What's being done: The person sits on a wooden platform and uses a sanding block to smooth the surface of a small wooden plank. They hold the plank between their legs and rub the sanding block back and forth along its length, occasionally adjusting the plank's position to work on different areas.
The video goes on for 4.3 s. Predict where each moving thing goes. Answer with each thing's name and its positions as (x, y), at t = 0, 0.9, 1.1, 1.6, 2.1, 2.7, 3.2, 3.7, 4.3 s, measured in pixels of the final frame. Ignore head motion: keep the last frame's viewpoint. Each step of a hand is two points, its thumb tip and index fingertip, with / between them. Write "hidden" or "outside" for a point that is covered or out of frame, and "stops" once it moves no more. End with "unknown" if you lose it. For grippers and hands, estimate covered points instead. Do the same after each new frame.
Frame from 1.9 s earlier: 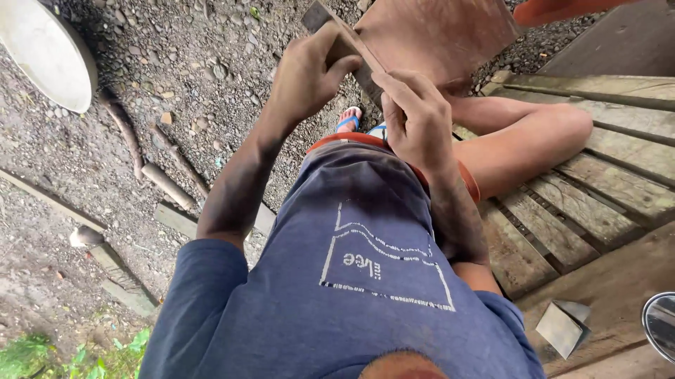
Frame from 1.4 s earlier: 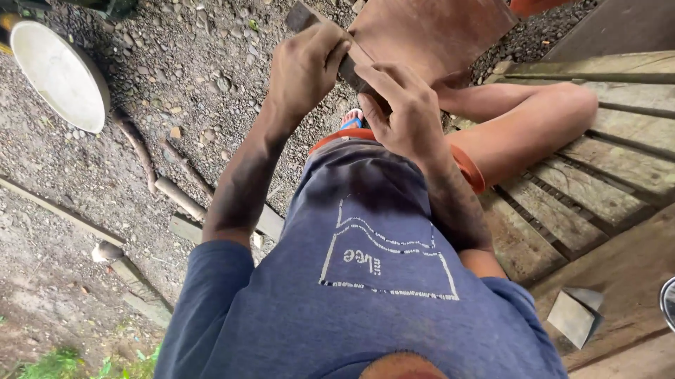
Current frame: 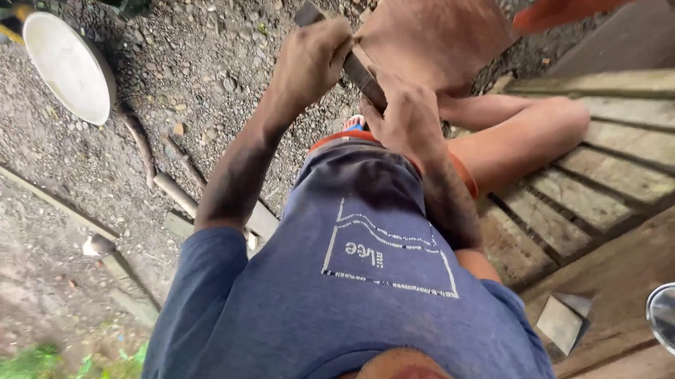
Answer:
small sanding block: (337, 44) (341, 42) (331, 53) (346, 31) (333, 53) (340, 31) (330, 51) (331, 18) (308, 16)
left hand: (342, 39)/(340, 56) (347, 40)/(342, 52) (328, 51)/(335, 63) (345, 33)/(338, 45) (331, 47)/(328, 62) (353, 36)/(343, 43) (324, 56)/(337, 60) (354, 17)/(338, 32) (331, 8)/(325, 7)
right hand: (362, 101)/(364, 64) (362, 99)/(372, 62) (360, 97)/(369, 65) (360, 97)/(367, 75) (359, 100)/(364, 70) (363, 98)/(369, 74) (362, 99)/(370, 76) (361, 96)/(374, 79) (360, 98)/(369, 74)

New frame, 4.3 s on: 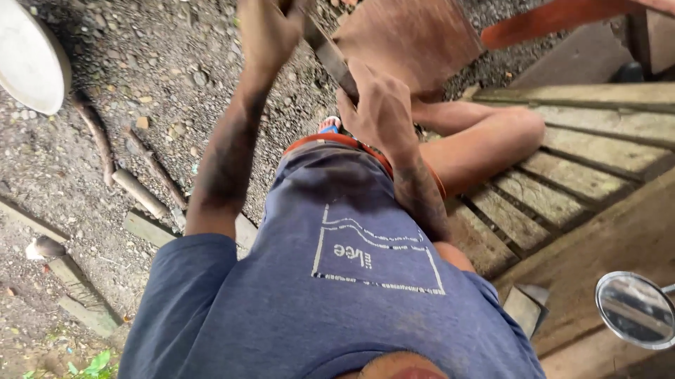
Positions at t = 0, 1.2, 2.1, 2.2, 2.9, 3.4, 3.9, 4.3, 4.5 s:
small sanding block: (285, 5) (289, 5) (299, 32) (300, 35) (309, 39) (310, 38) (328, 19) (327, 12) (312, 32)
left hand: outside (313, 9)/(303, 13) unknown
right hand: (336, 90)/(345, 67) (339, 86)/(346, 60) (341, 85)/(349, 63) (341, 86)/(347, 73) (338, 90)/(349, 60) (339, 87)/(346, 53) (340, 89)/(342, 42) (339, 88)/(350, 58) (338, 86)/(350, 58)

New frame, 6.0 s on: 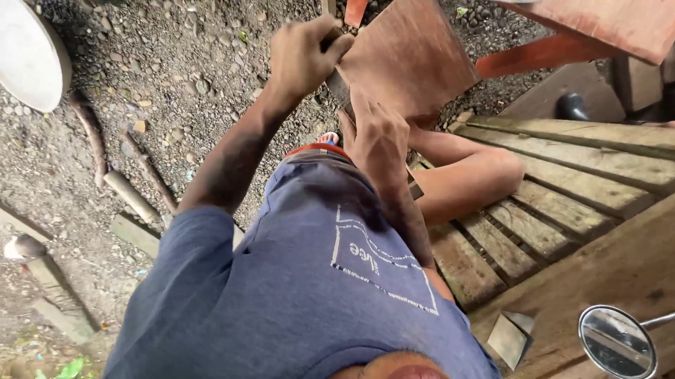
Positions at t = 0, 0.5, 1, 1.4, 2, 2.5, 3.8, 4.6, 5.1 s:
small sanding block: (330, 38) (307, 56) (305, 55) (310, 33) (302, 65) (295, 53) (315, 52) (307, 66) (322, 49)
left hand: (348, 41)/(325, 53) (327, 47)/(316, 64) (322, 55)/(313, 69) (332, 36)/(314, 52) (316, 68)/(304, 82) (315, 51)/(300, 48) (338, 57)/(329, 56) (328, 73)/(320, 73) (341, 61)/(326, 67)
right hand: (337, 111)/(351, 84) (339, 112)/(350, 84) (339, 111)/(351, 84) (337, 112)/(352, 84) (338, 112)/(350, 83) (337, 112)/(352, 83) (334, 108)/(347, 77) (332, 110)/(347, 73) (332, 110)/(345, 71)

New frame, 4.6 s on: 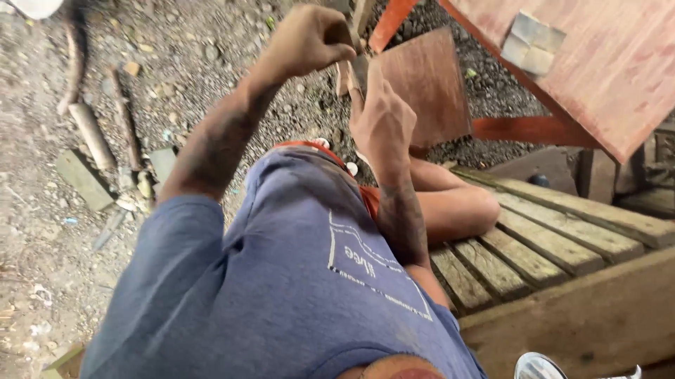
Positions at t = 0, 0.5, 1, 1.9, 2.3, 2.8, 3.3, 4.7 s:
small sanding block: (337, 35) (357, 24) (337, 41) (355, 30) (346, 24) (341, 13) (343, 11) (346, 3)
left hand: (354, 50)/(347, 46) (370, 43)/(355, 43) (346, 46)/(349, 53) (364, 36)/(355, 40) (363, 39)/(356, 40) (362, 32)/(357, 29) (362, 21)/(353, 13) (364, 16)/(352, 14)

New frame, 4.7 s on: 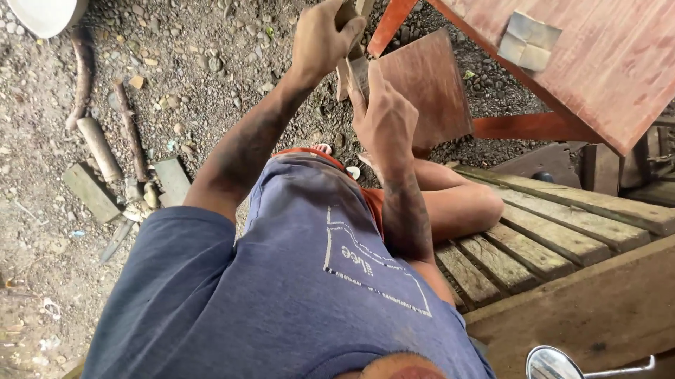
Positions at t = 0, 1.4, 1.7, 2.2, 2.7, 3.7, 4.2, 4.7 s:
small sanding block: (345, 14) (340, 17) (341, 7) (338, 17) (337, 15) (341, 10) (339, 31) (339, 20)
left hand: (363, 25)/(352, 23) (351, 21)/(345, 27) (351, 19)/(347, 24) (352, 27)/(344, 33) (352, 27)/(346, 33) (347, 25)/(344, 33) (347, 36)/(344, 41) (351, 25)/(346, 25)

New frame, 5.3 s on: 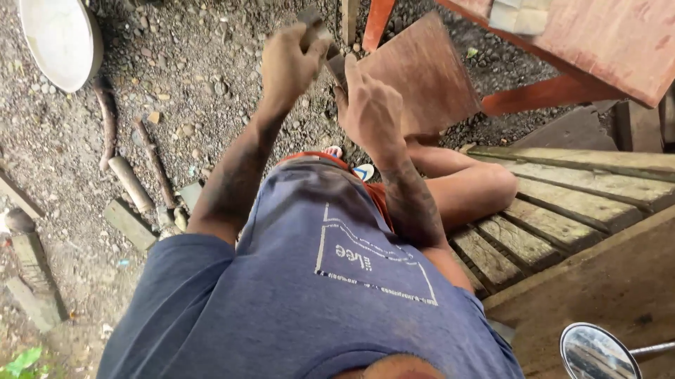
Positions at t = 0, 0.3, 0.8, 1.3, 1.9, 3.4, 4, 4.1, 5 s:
small sanding block: (310, 37) (311, 32) (310, 30) (321, 13) (307, 39) (330, 26) (315, 49) (333, 33) (318, 50)
left hand: (327, 38)/(318, 51) (326, 37)/(321, 46) (326, 41)/(320, 50) (337, 23)/(327, 27) (327, 39)/(320, 44) (345, 35)/(334, 41) (332, 50)/(317, 61) (344, 43)/(326, 51) (333, 48)/(318, 59)

